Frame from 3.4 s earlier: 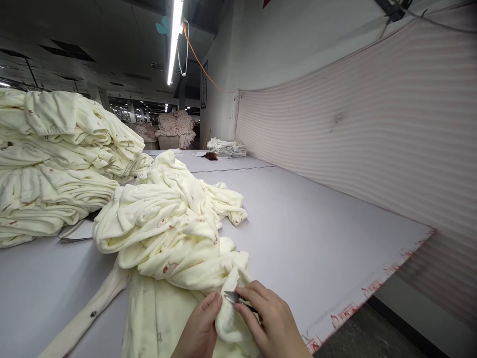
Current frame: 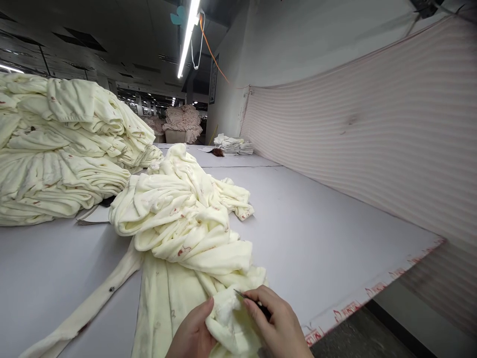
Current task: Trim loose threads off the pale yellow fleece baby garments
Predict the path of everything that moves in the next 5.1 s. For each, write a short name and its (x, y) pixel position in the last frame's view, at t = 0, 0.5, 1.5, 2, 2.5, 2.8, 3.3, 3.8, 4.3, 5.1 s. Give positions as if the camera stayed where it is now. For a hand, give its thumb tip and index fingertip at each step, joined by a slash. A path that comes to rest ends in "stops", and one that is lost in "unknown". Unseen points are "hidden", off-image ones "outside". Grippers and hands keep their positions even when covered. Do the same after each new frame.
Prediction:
black thread snips: (252, 301) (246, 313) (228, 352) outside outside (230, 348) (233, 355) (235, 342) (236, 330) (225, 333)
pale yellow fleece baby garment: (230, 316) (231, 317) (213, 325) (209, 335) (205, 346) (206, 345) (206, 343) (206, 341) (207, 331) (209, 335)
left hand: (213, 295)/(234, 290) (222, 297)/(237, 293) (208, 289)/(211, 279) unknown
right hand: (247, 302)/(242, 304) (246, 316)/(240, 307) outside outside outside/(218, 353) (225, 355)/(220, 356) outside/(217, 350) unknown

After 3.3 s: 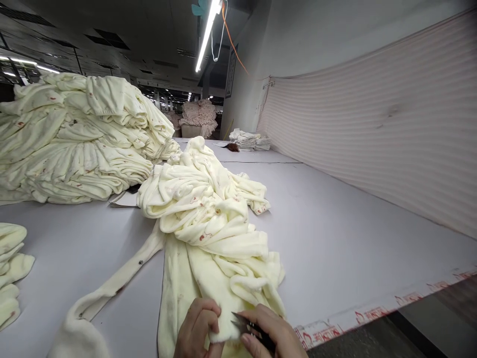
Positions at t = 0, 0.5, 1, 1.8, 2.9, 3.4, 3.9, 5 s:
black thread snips: (251, 329) (253, 318) (254, 308) (242, 310) outside (250, 342) (242, 328) (236, 327)
pale yellow fleece baby garment: (227, 314) (226, 313) (227, 305) (229, 309) (232, 292) (225, 314) (216, 340) (221, 328)
left hand: (208, 325)/(215, 337) (210, 323)/(215, 337) (213, 296)/(215, 290) (219, 299)/(221, 283) (210, 274)/(212, 269) unknown

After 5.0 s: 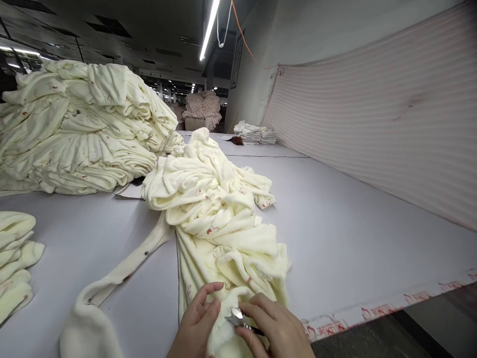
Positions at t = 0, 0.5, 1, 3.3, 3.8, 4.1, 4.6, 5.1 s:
black thread snips: (242, 320) (247, 317) (267, 293) (272, 310) (270, 310) (270, 311) (269, 311) (261, 309)
pale yellow fleece baby garment: (227, 320) (229, 319) (234, 309) (247, 305) (248, 306) stops
left hand: (220, 293)/(220, 286) (224, 294)/(222, 282) (215, 277)/(213, 281) unknown
right hand: (245, 324)/(239, 309) (246, 319)/(242, 309) (252, 287)/(250, 295) (262, 311)/(261, 314) unknown

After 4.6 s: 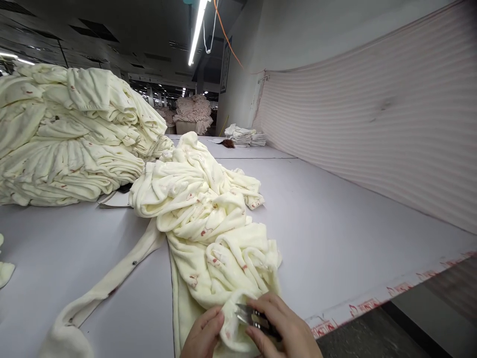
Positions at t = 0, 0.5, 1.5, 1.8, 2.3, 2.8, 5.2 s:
black thread snips: (256, 319) (248, 318) (251, 320) (264, 322) (256, 317) (270, 316) (220, 341)
pale yellow fleece baby garment: (236, 316) (235, 318) (236, 321) (237, 324) (238, 320) (246, 291) (211, 320)
left hand: (225, 312)/(237, 309) (224, 310)/(238, 309) (224, 311)/(238, 313) (225, 312)/(238, 313) (227, 313)/(241, 315) (237, 284)/(244, 286) (201, 344)/(199, 336)
right hand: (249, 325)/(244, 309) (250, 321)/(244, 309) (246, 318)/(240, 320) (251, 312)/(248, 324) (248, 320)/(242, 311) (263, 314)/(258, 301) (213, 357)/(208, 325)

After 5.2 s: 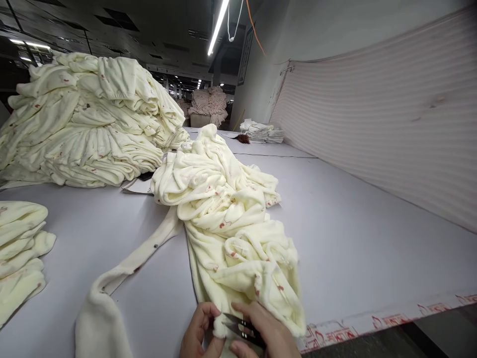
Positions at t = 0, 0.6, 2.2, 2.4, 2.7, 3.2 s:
black thread snips: (242, 329) (260, 315) (243, 338) (246, 323) (250, 306) (256, 280)
pale yellow fleece baby garment: (231, 308) (236, 300) (230, 309) (225, 308) (228, 306) (234, 302)
left hand: (222, 329)/(218, 321) (228, 313)/(225, 299) (208, 299)/(206, 298) unknown
right hand: (235, 342)/(230, 312) (255, 314)/(250, 309) (240, 337)/(235, 336) (241, 328)/(239, 330) unknown

